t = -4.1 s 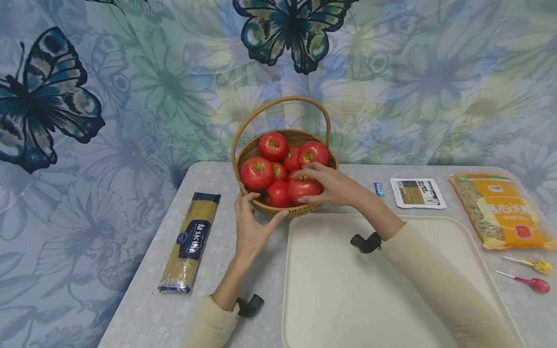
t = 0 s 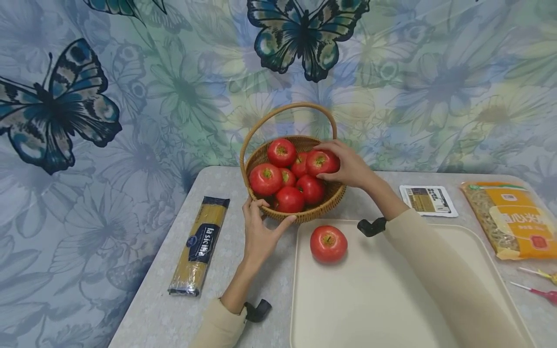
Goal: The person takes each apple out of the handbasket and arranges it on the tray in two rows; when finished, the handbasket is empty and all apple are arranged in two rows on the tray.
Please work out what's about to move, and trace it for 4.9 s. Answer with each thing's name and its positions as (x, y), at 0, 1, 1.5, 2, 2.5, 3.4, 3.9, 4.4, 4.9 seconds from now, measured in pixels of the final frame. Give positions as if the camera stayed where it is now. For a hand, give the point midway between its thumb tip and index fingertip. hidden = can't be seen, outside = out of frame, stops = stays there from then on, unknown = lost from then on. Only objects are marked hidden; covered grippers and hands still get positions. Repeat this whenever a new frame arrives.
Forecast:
red apple: (322, 163) (371, 244) stops
red apple: (265, 180) (265, 180) (265, 180) (265, 180) (265, 180) (267, 179) (319, 172) (416, 222) (423, 246)
right hand: (310, 163) (363, 240) (359, 243) (353, 232) (282, 181) (257, 179) (310, 175) (404, 224) (406, 248)

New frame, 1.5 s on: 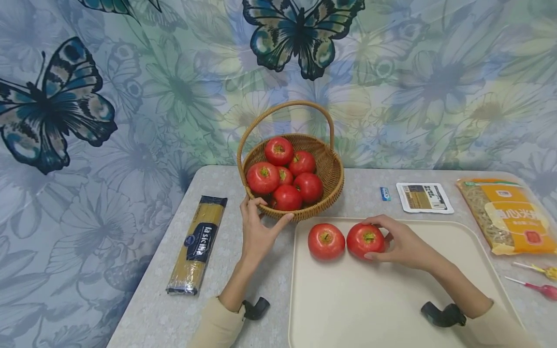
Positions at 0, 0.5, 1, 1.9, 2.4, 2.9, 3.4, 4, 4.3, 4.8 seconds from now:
red apple: (263, 178) (263, 178) (263, 178) (264, 178) (315, 170) (411, 219) (419, 242) (407, 244) stops
right hand: (355, 241) (350, 229) (279, 180) (254, 177) (307, 173) (400, 221) (403, 245) (397, 232) (366, 204) (307, 177)

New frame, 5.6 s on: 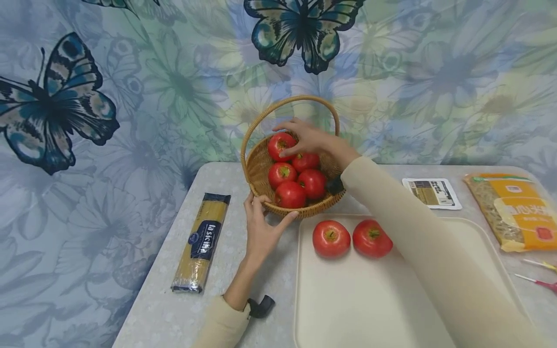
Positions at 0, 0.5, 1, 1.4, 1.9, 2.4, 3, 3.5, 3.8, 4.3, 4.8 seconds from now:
red apple: (282, 147) (279, 148) (280, 147) (279, 147) (280, 152) (339, 180) (450, 218) (472, 255) (472, 256) (471, 248) (471, 248)
right hand: (270, 143) (270, 150) (272, 145) (271, 147) (275, 152) (338, 179) (445, 213) (464, 246) (463, 245) (449, 227) (349, 193)

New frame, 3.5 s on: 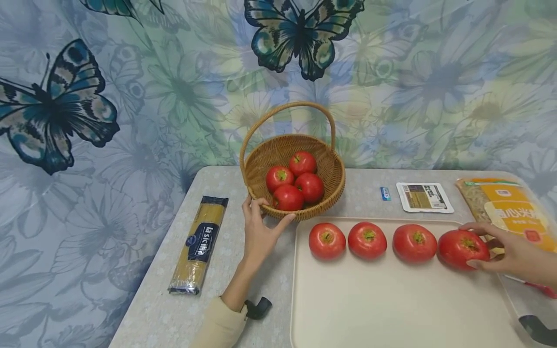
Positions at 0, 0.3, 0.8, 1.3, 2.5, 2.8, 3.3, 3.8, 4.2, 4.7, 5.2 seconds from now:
red apple: (463, 249) (462, 249) (464, 233) stops
red apple: (288, 198) (288, 198) (288, 198) (288, 198) (287, 196) (287, 193) (314, 181) (336, 263) (331, 285) (331, 291) (333, 290)
right hand: (456, 246) (455, 245) (441, 227) (346, 194) (277, 200) (277, 194) (311, 182) (335, 259) (331, 284) (329, 290) (324, 230)

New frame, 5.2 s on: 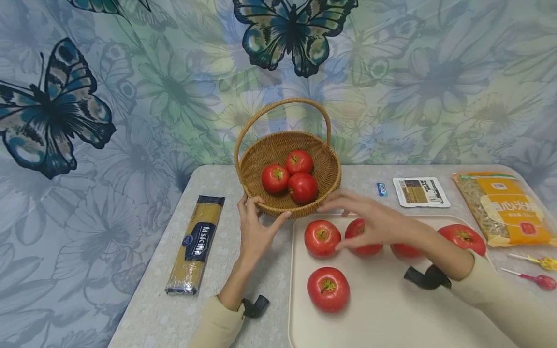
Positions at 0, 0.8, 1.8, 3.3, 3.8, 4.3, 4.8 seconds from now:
red apple: (302, 188) (299, 189) (312, 177) (379, 279) stops
red apple: (275, 178) (275, 178) (275, 178) (275, 178) (275, 178) (287, 188) (284, 190)
right hand: (319, 230) (287, 190) (306, 180) (379, 273) (333, 199) (282, 181) (275, 193)

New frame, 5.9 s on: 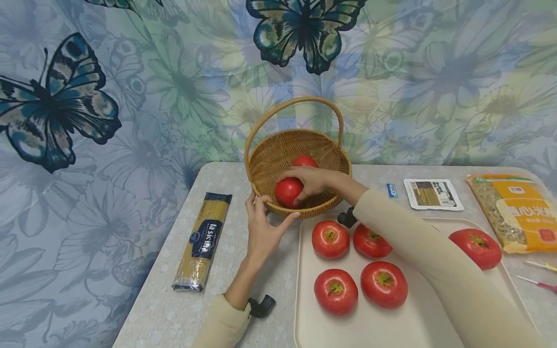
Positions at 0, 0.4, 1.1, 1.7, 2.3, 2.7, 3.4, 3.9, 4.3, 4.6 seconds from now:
red apple: (289, 191) (306, 176) (401, 205) (446, 278) (441, 290) (434, 290) stops
right hand: (279, 193) (294, 179) (382, 207) (422, 280) (415, 293) (419, 284) (337, 194) (293, 171) stops

